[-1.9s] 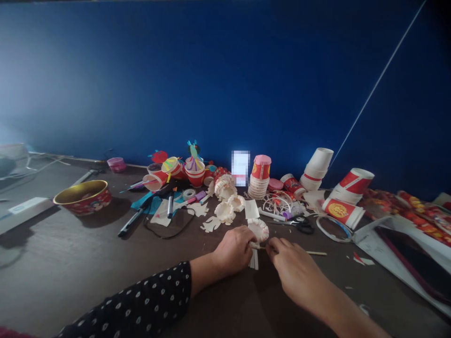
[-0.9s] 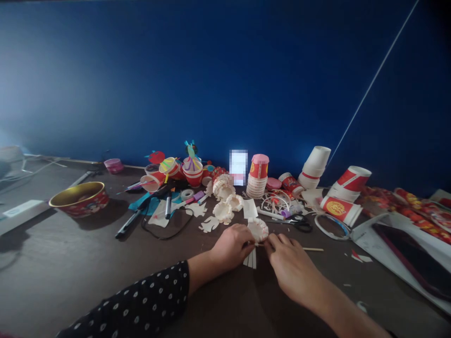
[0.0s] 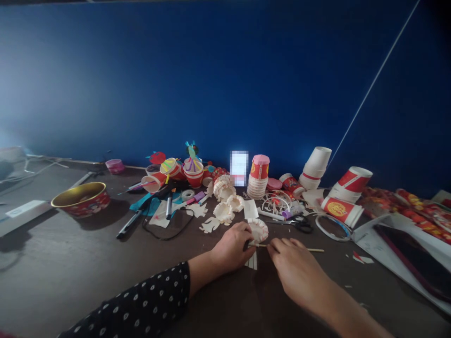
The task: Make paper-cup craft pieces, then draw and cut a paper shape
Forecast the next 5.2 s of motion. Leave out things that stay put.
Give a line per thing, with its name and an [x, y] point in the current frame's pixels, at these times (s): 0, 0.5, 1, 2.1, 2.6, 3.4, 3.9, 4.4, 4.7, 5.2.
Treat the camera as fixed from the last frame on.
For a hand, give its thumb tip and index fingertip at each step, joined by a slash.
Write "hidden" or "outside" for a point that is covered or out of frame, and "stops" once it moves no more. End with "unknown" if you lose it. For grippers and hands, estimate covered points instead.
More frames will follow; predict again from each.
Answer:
thin wooden stick: [286, 248] [285, 246] [284, 245] [286, 245] [286, 244] [285, 243] [284, 240] stops
left hand: [254, 248]/[253, 249] [252, 248]/[254, 243] [254, 245]/[254, 249] [257, 239]/[256, 245] stops
right hand: [281, 262]/[269, 255] [279, 261]/[268, 254] [278, 259]/[267, 249] [277, 262]/[263, 244] [275, 264]/[264, 247] [274, 257]/[266, 250] [275, 250]/[268, 251] [274, 249]/[268, 251] [271, 246]/[266, 248] [272, 236]/[269, 243]

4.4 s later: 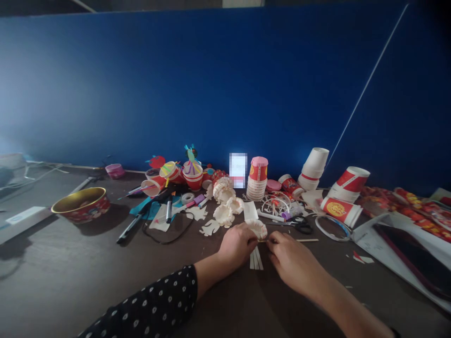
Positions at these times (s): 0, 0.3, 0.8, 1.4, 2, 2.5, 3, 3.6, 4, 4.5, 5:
thin wooden stick: [283, 240] [283, 241] [283, 240] [294, 236] [294, 236] [293, 236] [298, 234] [299, 246] [299, 251] [290, 252] [289, 253]
right hand: [274, 251]/[268, 253] [271, 248]/[266, 249] [272, 237]/[269, 245] [269, 235]/[262, 233] [264, 237]/[260, 242] [257, 238]/[255, 245] [278, 231]/[271, 230] [285, 241]/[283, 247] [278, 251]/[280, 256] [268, 270]/[265, 259] [270, 260]/[270, 264]

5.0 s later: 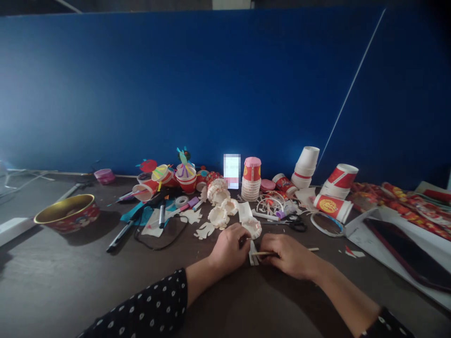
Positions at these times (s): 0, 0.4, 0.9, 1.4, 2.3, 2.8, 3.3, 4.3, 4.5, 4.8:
left hand: [246, 241]/[250, 241] [253, 259]/[254, 256] [253, 259]/[252, 260] [255, 260]/[256, 256] [254, 261]/[256, 263] [253, 262]/[255, 262] [249, 261]/[254, 261] [248, 258]/[253, 259] stops
right hand: [265, 260]/[265, 264] [264, 255]/[263, 261] [265, 259]/[262, 257] [271, 253]/[270, 256] [264, 261]/[259, 263] stops

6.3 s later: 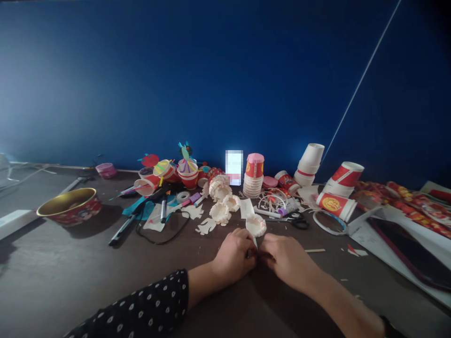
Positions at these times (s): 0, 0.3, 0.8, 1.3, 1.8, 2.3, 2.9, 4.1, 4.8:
left hand: [251, 255]/[255, 259] [250, 256]/[254, 256] [251, 255]/[256, 258] [250, 252]/[254, 257] [250, 252]/[253, 255] [251, 253]/[255, 257] [250, 251]/[254, 256] [248, 246]/[254, 248] [252, 250]/[255, 255]
right hand: [266, 253]/[264, 261] [263, 251]/[262, 259] [263, 251]/[262, 258] [266, 254]/[263, 263] [265, 251]/[261, 257] [266, 254]/[265, 264] [268, 257]/[261, 265] [266, 254]/[257, 257] [272, 251]/[257, 252]

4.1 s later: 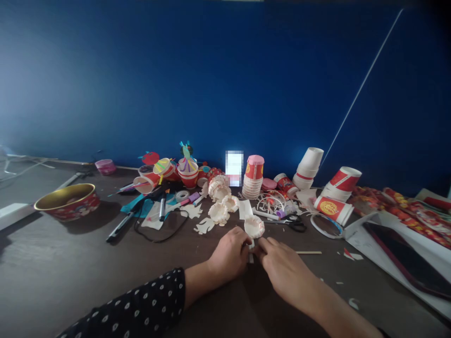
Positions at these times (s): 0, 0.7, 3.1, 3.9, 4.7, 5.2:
right hand: [263, 256]/[254, 258] [269, 252]/[255, 253] [266, 254]/[254, 253] [265, 251]/[252, 249] unknown

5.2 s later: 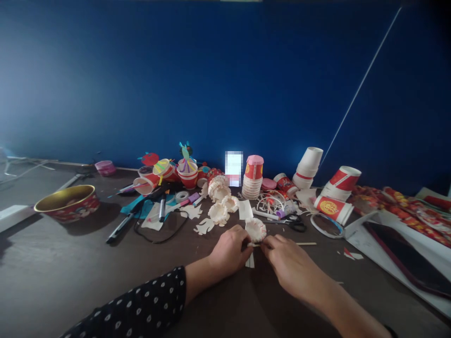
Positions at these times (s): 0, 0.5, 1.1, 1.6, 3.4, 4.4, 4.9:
left hand: [249, 247]/[248, 246] [249, 246]/[248, 247] [249, 242]/[250, 247] [250, 243]/[249, 246] [248, 237]/[250, 242] [251, 241]/[250, 249] [254, 243]/[251, 250]

